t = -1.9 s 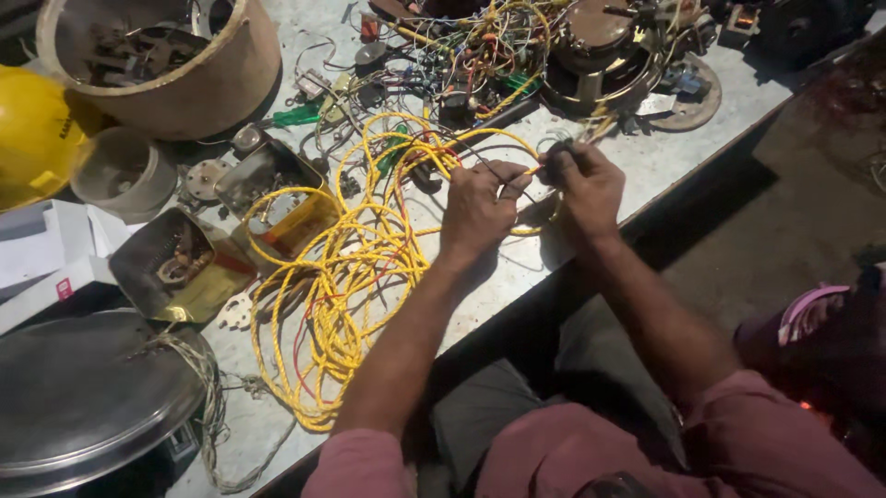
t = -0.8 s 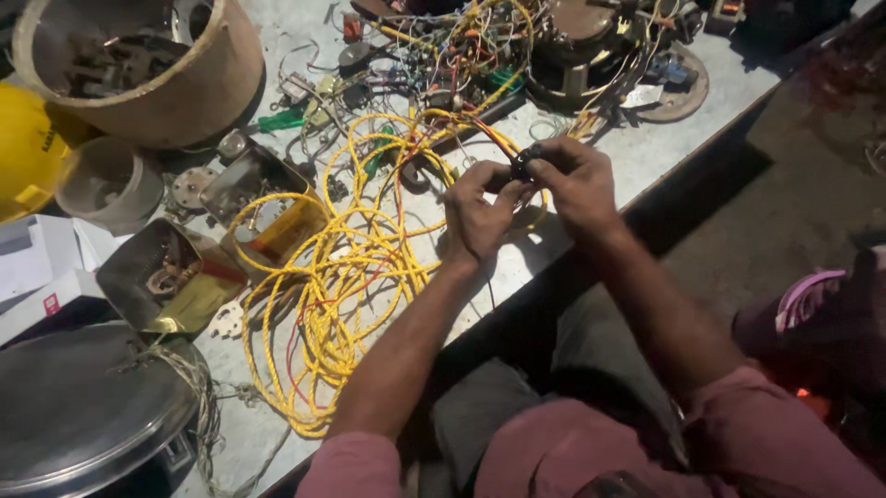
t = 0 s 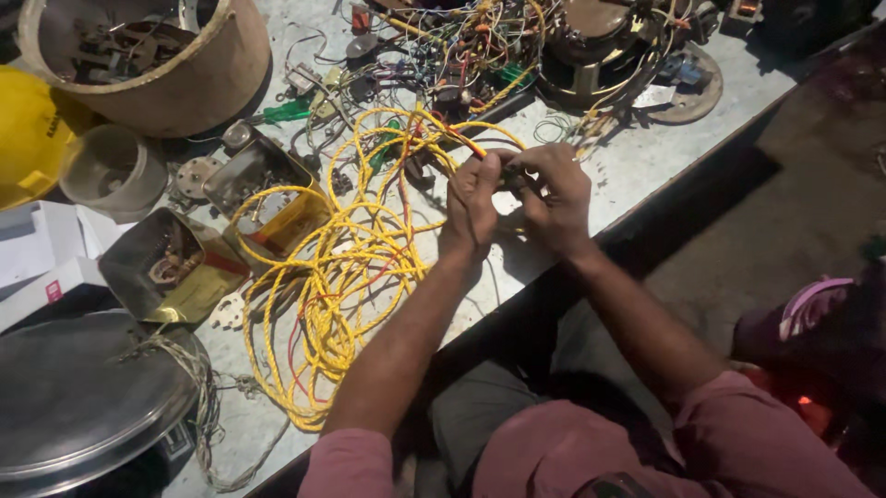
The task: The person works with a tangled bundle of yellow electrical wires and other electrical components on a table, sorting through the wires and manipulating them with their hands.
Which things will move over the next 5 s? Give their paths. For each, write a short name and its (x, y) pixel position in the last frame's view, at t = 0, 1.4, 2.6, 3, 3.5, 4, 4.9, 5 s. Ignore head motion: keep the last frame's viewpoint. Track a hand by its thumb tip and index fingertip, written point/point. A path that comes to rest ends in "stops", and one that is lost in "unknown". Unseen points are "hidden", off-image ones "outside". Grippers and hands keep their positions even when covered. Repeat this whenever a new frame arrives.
tangled yellow wire bundle: (341, 271) (338, 255) (319, 255) (318, 259) (316, 263) (314, 269) (303, 275) (299, 276)
small black tape piece: (515, 177) (521, 240) (644, 199) (702, 158) hidden hidden hidden hidden
left hand: (494, 155)/(516, 164) (463, 144)/(486, 153) (439, 141)/(435, 143) (450, 198)/(460, 187) (486, 192)/(483, 187) (496, 218)/(491, 187) (519, 175)/(519, 153) (521, 172)/(520, 157)
right hand: (525, 179)/(520, 163) (532, 245)/(526, 237) (663, 193)/(643, 192) (688, 162)/(689, 151) (545, 174)/(543, 166) (535, 165)/(544, 146) (527, 180)/(532, 166) (525, 181)/(533, 166)

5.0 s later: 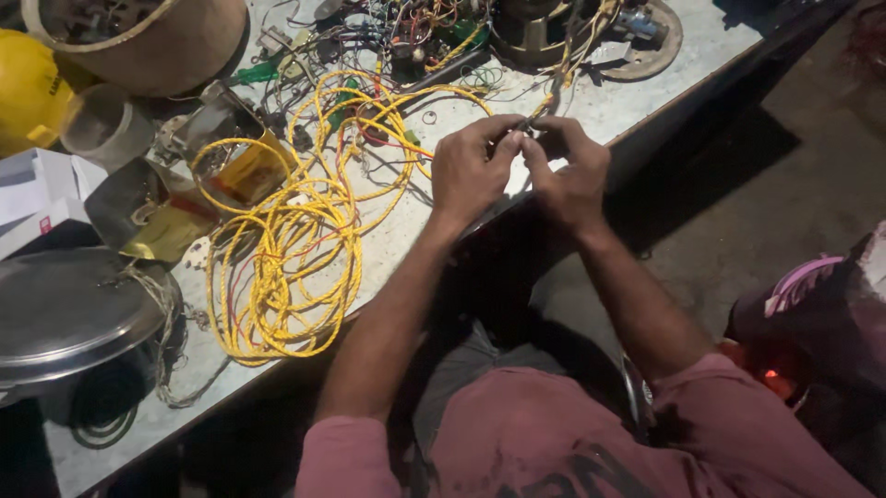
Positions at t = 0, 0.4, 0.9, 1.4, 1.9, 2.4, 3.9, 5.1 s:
tangled yellow wire bundle: (295, 238) (284, 240) (287, 249) (300, 258) (283, 248) (262, 245) (242, 263) (226, 237)
thin red wire piece: hidden hidden hidden hidden hidden hidden (384, 61) (393, 197)
left hand: (520, 131)/(521, 115) (527, 143)/(526, 131) (505, 139)/(505, 130) (502, 146)/(502, 129) (497, 154)/(505, 151) (463, 162)/(480, 163) (9, 173)/(3, 153) (182, 170)/(182, 149)
right hand: (527, 140)/(536, 124) (537, 146)/(545, 141) (530, 237)/(528, 233) (669, 179)/(670, 158) (557, 130)/(542, 117) (543, 108)/(535, 100) (578, 47)/(567, 40) (409, 160)/(412, 113)

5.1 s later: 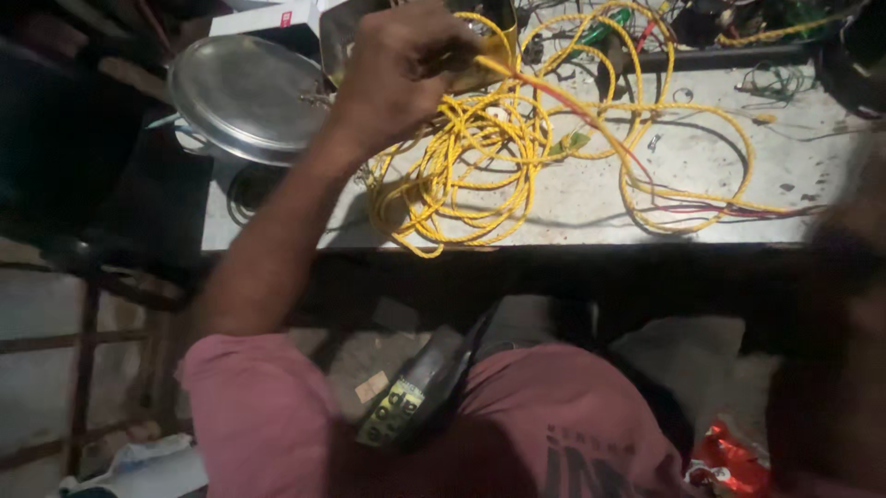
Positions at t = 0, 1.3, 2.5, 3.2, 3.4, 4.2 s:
tangled yellow wire bundle: (478, 152) (484, 173) (492, 172) (480, 175) (481, 180) (495, 166)
thin red wire piece: (678, 196) (727, 138) (743, 121) (764, 165) (841, 210) outside
left hand: (468, 67)/(483, 45) (410, 128)/(409, 94) (633, 197)/(632, 187) (635, 215)/(660, 196) (649, 221)/(643, 201) (760, 183)/(735, 157)
right hand: (730, 165)/(791, 113) outside outside/(860, 152) (755, 177)/(732, 165) outside/(863, 219) (863, 266)/(833, 258)

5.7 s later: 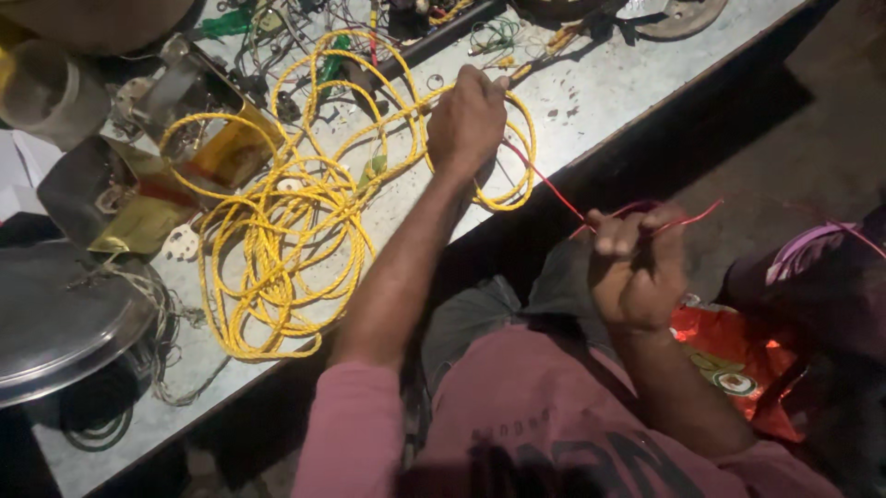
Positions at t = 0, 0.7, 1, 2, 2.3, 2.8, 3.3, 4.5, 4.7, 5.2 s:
tangled yellow wire bundle: (288, 228) (276, 234) (279, 228) (284, 237) (285, 232) (324, 231) (293, 223) (369, 92) (370, 87) (364, 86)
thin red wire piece: (651, 221) (658, 168) (562, 95) (554, 81) (551, 80) (671, 49) (532, 146) hidden hidden hidden
left hand: (500, 78)/(480, 93) (486, 81)/(493, 79) (500, 135)/(509, 93) (502, 157)/(494, 137) (462, 125)/(459, 112) (355, 141)/(352, 106) (501, 140)/(485, 120) (497, 94)/(495, 80) (492, 92)/(493, 80) (489, 99)/(483, 90)
right hand: (672, 229)/(644, 228) (640, 202)/(618, 193) (536, 113)/(530, 114) (517, 111)/(526, 97) (542, 115)/(537, 107) (651, 49)/(627, 41) (518, 165)/(504, 137) unknown

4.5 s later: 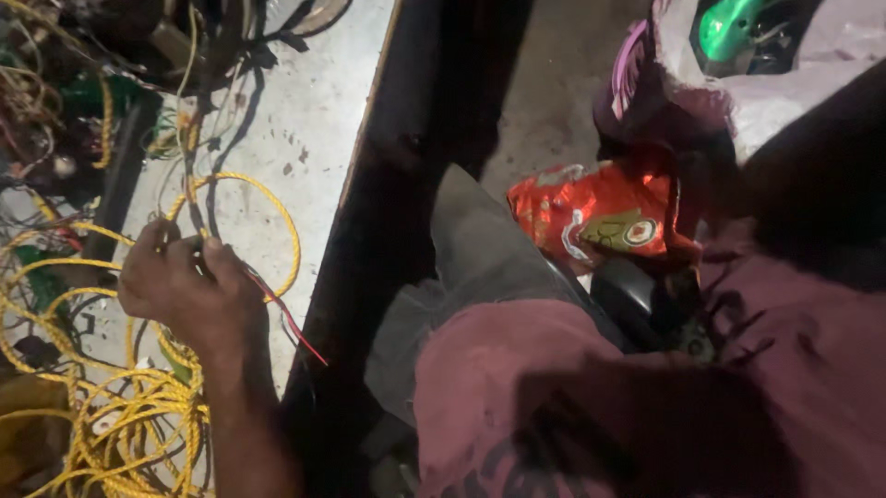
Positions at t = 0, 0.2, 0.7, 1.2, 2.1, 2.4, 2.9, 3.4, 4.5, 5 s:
tangled yellow wire bundle: (111, 387) (107, 384) (107, 383) (106, 432) (157, 494) (159, 497) outside outside (154, 478) (171, 475)
left hand: (215, 257)/(204, 248) (212, 259)/(203, 250) (220, 261)/(210, 258) (224, 254)/(224, 238) (246, 275)/(250, 243) (248, 273)/(247, 253) (247, 268)/(251, 244) (230, 272)/(251, 261) (234, 256)/(235, 251) (203, 259)/(206, 258)

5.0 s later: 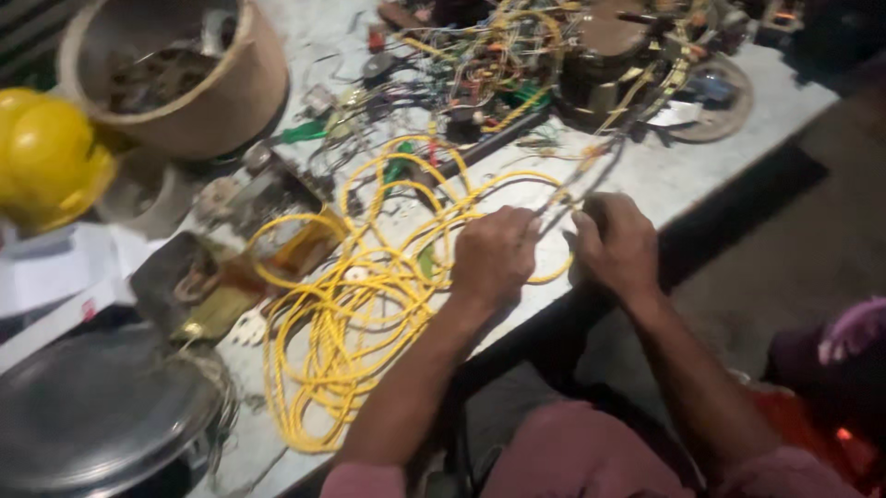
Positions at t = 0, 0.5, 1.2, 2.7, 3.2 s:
tangled yellow wire bundle: (353, 311) (360, 323) (370, 278) (351, 308) (335, 314)
left hand: (536, 223)/(531, 223) (524, 217)/(518, 211) (515, 206)/(519, 201) (503, 213)/(502, 210) (522, 264)/(512, 268)
right hand: (574, 214)/(586, 202) (537, 235)/(530, 212) (565, 227)/(565, 200) (555, 229)/(533, 218) (567, 288)/(540, 260)

